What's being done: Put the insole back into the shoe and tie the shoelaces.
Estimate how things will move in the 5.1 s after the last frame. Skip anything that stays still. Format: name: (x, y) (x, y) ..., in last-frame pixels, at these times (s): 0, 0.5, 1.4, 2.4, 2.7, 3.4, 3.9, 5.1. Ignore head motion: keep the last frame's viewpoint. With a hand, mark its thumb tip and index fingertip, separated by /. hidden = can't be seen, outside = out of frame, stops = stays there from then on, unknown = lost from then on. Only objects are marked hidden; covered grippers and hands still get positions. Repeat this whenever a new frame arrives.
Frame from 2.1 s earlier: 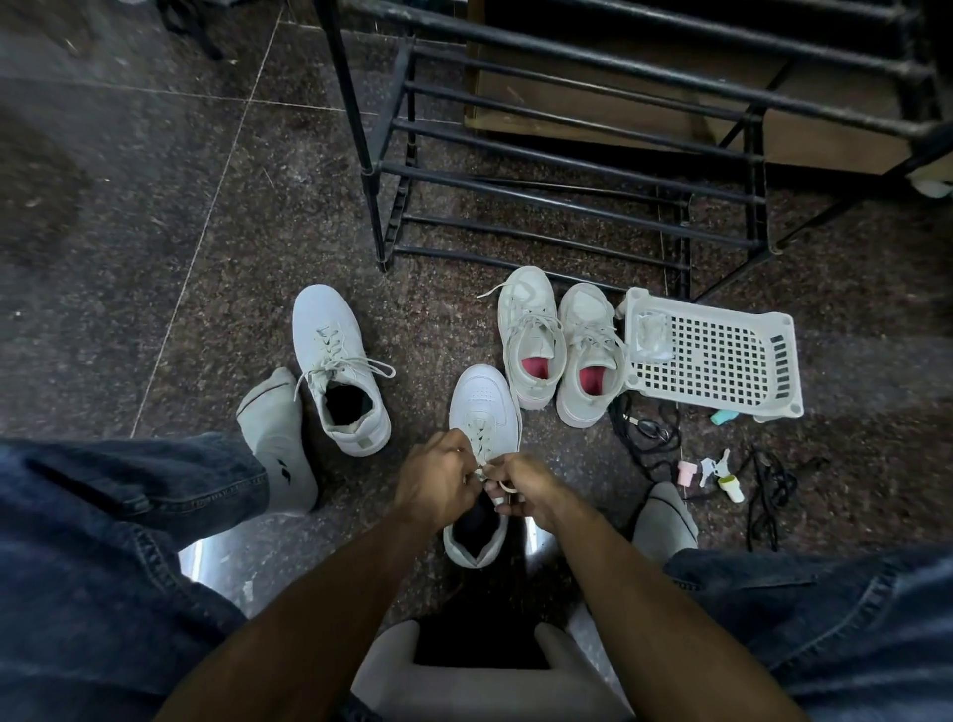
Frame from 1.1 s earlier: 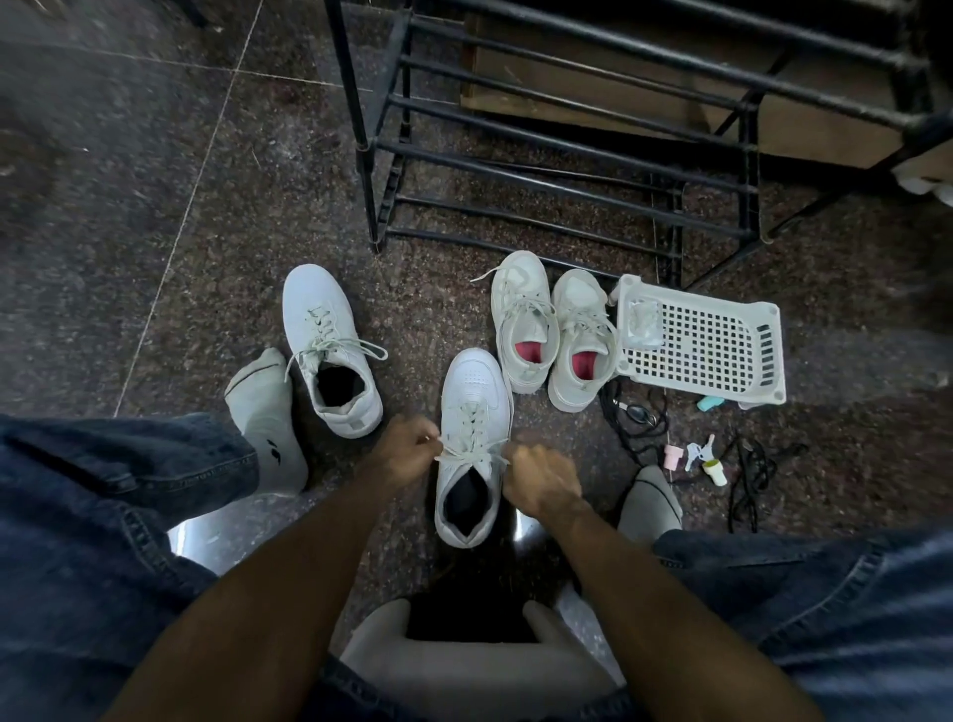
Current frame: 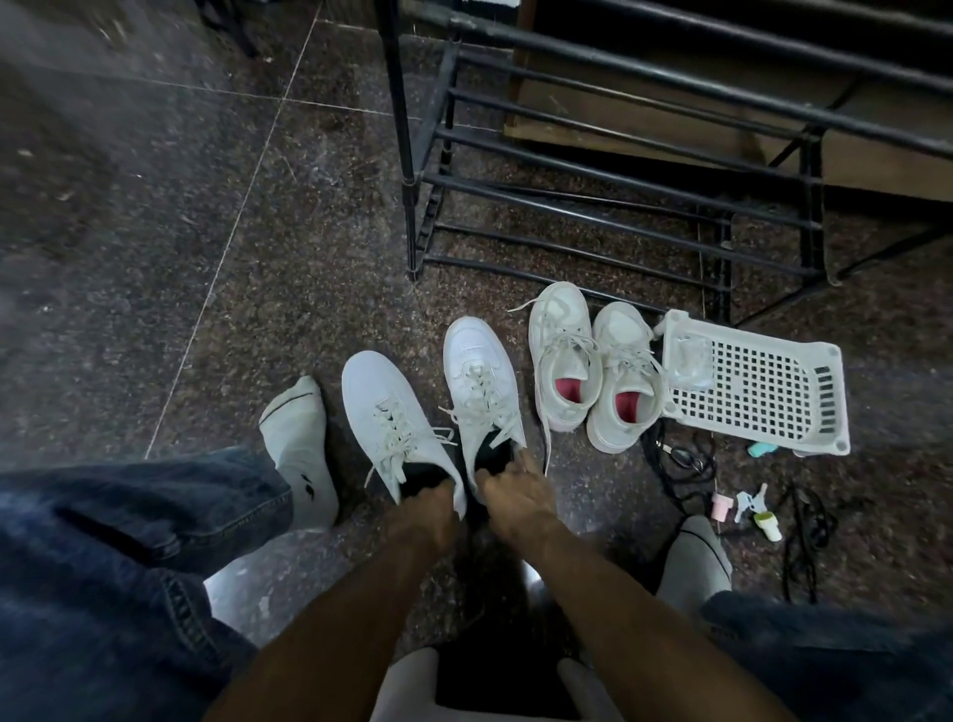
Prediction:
white sneaker with dark insole: (484, 405) (479, 361) (472, 358) stops
white sneaker with dark insole: (399, 432) (410, 364) stops
cream sneaker with pink insole: (564, 356) (564, 356) (543, 478) (533, 515) (533, 510) (531, 507) (531, 503) (542, 514)
left hand: (455, 512)/(449, 490) (419, 438)/(427, 414) (499, 509)/(506, 497) (499, 516)/(496, 522) (497, 516)/(490, 514) (482, 469)/(478, 473) (534, 529)/(536, 509) (537, 544)/(535, 520)
right hand: (498, 495)/(490, 479) (485, 424)/(475, 411) (521, 548)/(526, 533) (584, 510)/(575, 516) (659, 475)/(663, 480) (587, 505)/(587, 478) (546, 524)/(538, 524) (576, 530)/(563, 529)

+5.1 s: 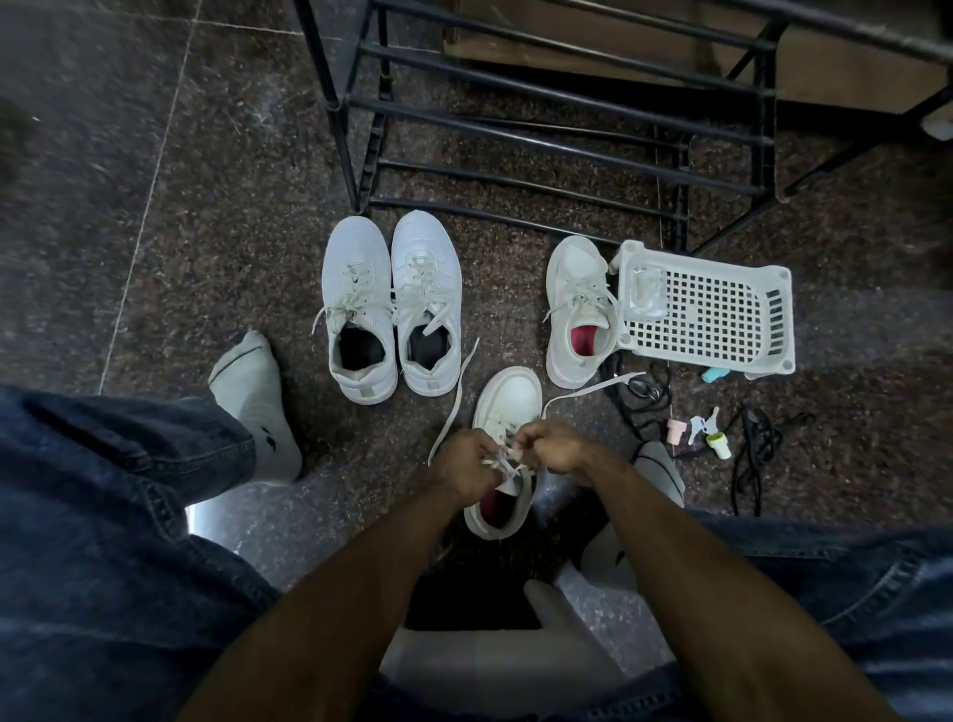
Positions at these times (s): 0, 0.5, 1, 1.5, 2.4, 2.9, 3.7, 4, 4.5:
left hand: (499, 479)/(496, 457) (503, 440)/(504, 443) (503, 438)/(500, 438) (504, 438)/(498, 451) (496, 459)/(493, 459) (498, 471)/(495, 476) (500, 469)/(495, 471) (495, 473)/(490, 470) (488, 479)/(488, 465)
right hand: (535, 462)/(522, 462) (519, 445)/(524, 451) (522, 450)/(519, 452) (516, 437)/(526, 444) (514, 449)/(516, 458) (507, 471)/(516, 474) (523, 463)/(522, 461) (520, 460)/(519, 461) (530, 463)/(518, 459)

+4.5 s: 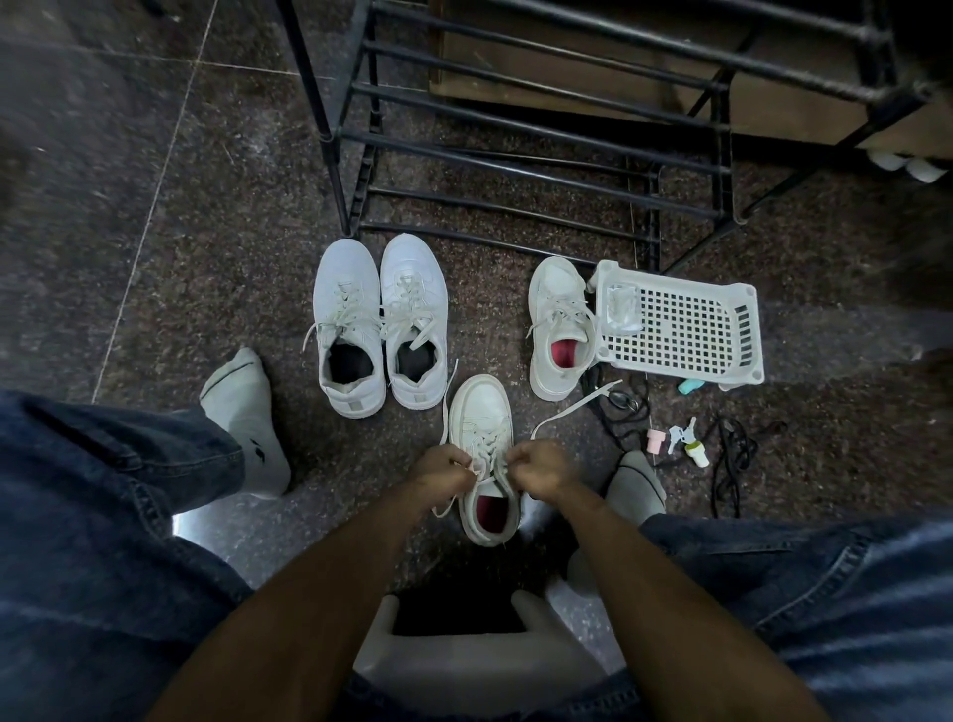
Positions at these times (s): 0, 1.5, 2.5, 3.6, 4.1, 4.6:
cream sneaker with pink insole: (484, 459) (484, 463) (494, 498) (490, 489) (486, 470) (484, 461)
left hand: (473, 487)/(473, 474) (416, 460)/(408, 475) (549, 354)/(543, 408) (522, 403)/(544, 371) (411, 377)/(420, 378) (393, 438)/(399, 419)
right hand: (514, 471)/(503, 468) (560, 480)/(565, 470) (518, 390)/(507, 428) (532, 361)/(528, 387) (589, 377)/(589, 394) (577, 443)/(575, 437)

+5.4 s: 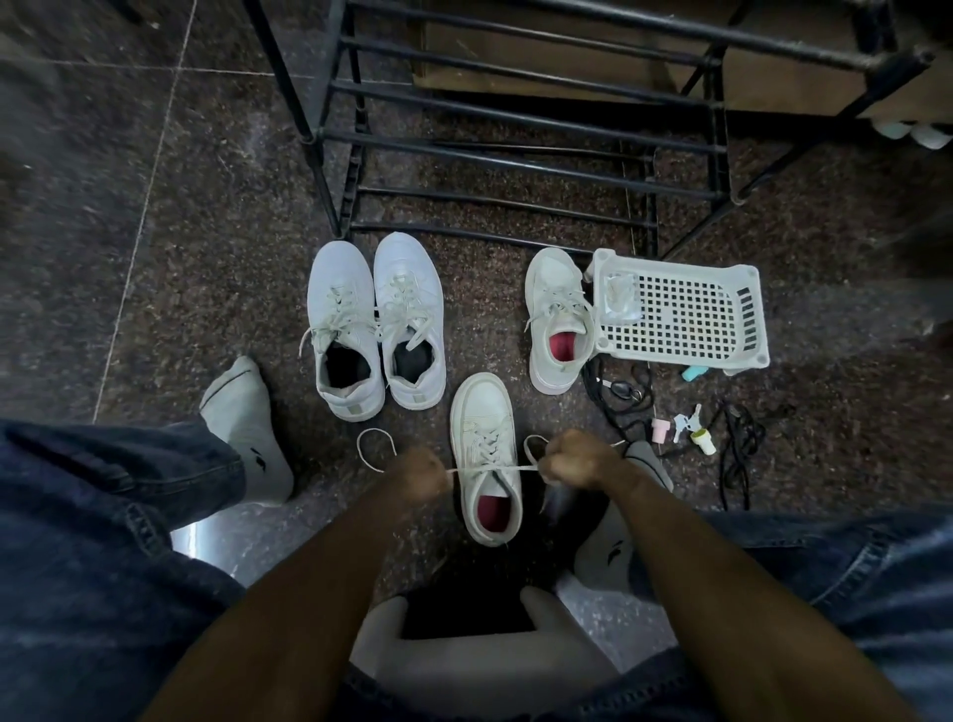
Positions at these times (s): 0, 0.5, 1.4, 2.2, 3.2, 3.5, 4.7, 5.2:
cream sneaker with pink insole: (487, 459) (488, 454) (484, 460) (483, 462) (483, 465) (479, 466) (481, 466) (496, 437)
left hand: (442, 481)/(440, 492) (474, 427)/(467, 408) (505, 432)/(512, 448) (497, 430)/(501, 440) (481, 467)/(484, 464) (472, 459)/(474, 456) (473, 489)/(452, 493) (489, 477)/(478, 445)
right hand: (545, 471)/(549, 482) (519, 407)/(517, 407) (520, 449)/(504, 442) (494, 471)/(493, 483) (494, 476)/(484, 483) (503, 484)/(489, 475) (521, 488)/(523, 492) (524, 446)/(537, 448)

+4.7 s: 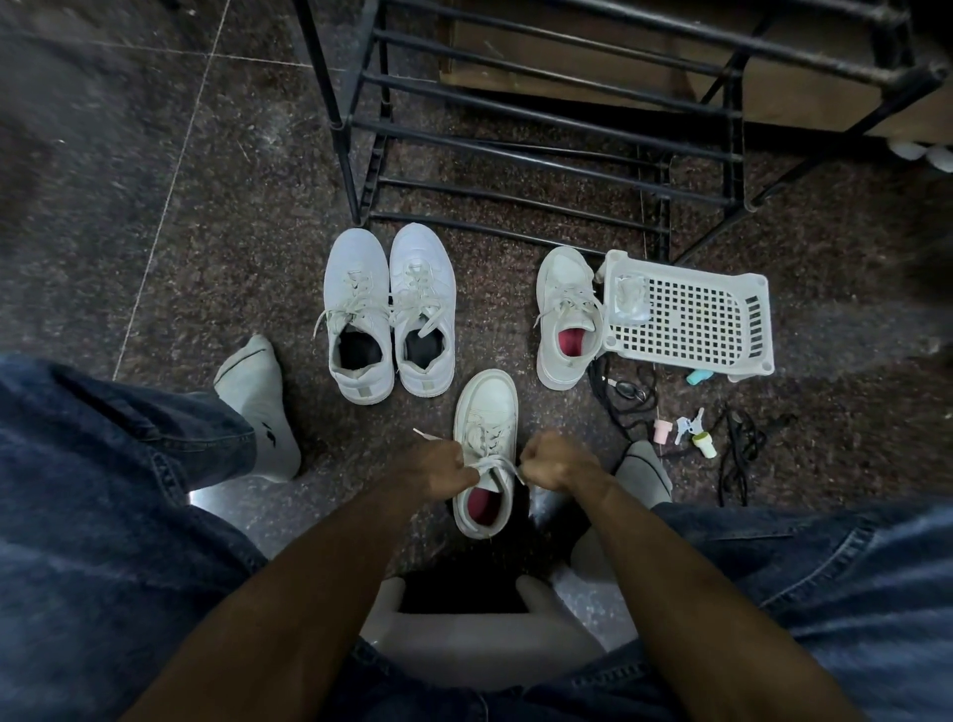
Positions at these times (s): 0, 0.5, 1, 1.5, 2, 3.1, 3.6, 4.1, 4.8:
cream sneaker with pink insole: (485, 453) (502, 427) (487, 320) stops
cream sneaker with pink insole: (569, 317) (569, 317) (569, 317) (569, 317) (530, 436) (496, 483) stops
left hand: (477, 475)/(455, 478) (492, 464)/(483, 434) (484, 370)/(487, 329) (479, 405)/(477, 375) (493, 440)/(479, 468) (493, 503)/(475, 480) (502, 424)/(502, 424) (485, 399)/(489, 393) (482, 470)/(490, 477)
right hand: (524, 476)/(525, 481) (529, 436)/(542, 439) (526, 333)/(527, 329) (550, 384)/(562, 347) (500, 479)/(498, 480) (510, 520)/(530, 511) (511, 477)/(513, 480) (559, 414)/(558, 400) (511, 484)/(503, 479)

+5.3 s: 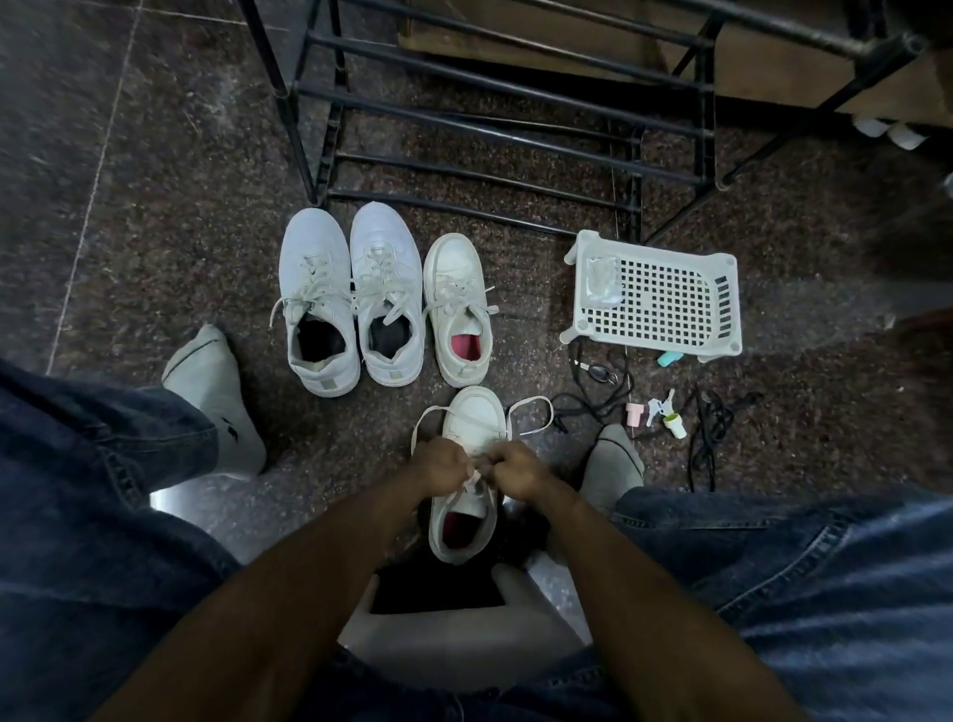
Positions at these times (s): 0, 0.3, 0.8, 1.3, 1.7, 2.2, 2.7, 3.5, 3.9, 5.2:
left hand: (465, 465)/(465, 473) (462, 468)/(467, 471) (468, 453)/(474, 453) (463, 460)/(472, 466) (451, 455)/(449, 463) (460, 460)/(446, 466) (465, 471)/(463, 473) (449, 483)/(460, 477) (452, 479)/(456, 478) (391, 450)/(380, 448)
right hand: (486, 472)/(489, 484) (494, 472)/(487, 472) (484, 458)/(473, 451) (481, 466)/(481, 468) (485, 466)/(489, 472) (471, 465)/(481, 477) (493, 473)/(487, 472) (502, 481)/(489, 478) (468, 455)/(482, 475) (560, 497)/(563, 481)

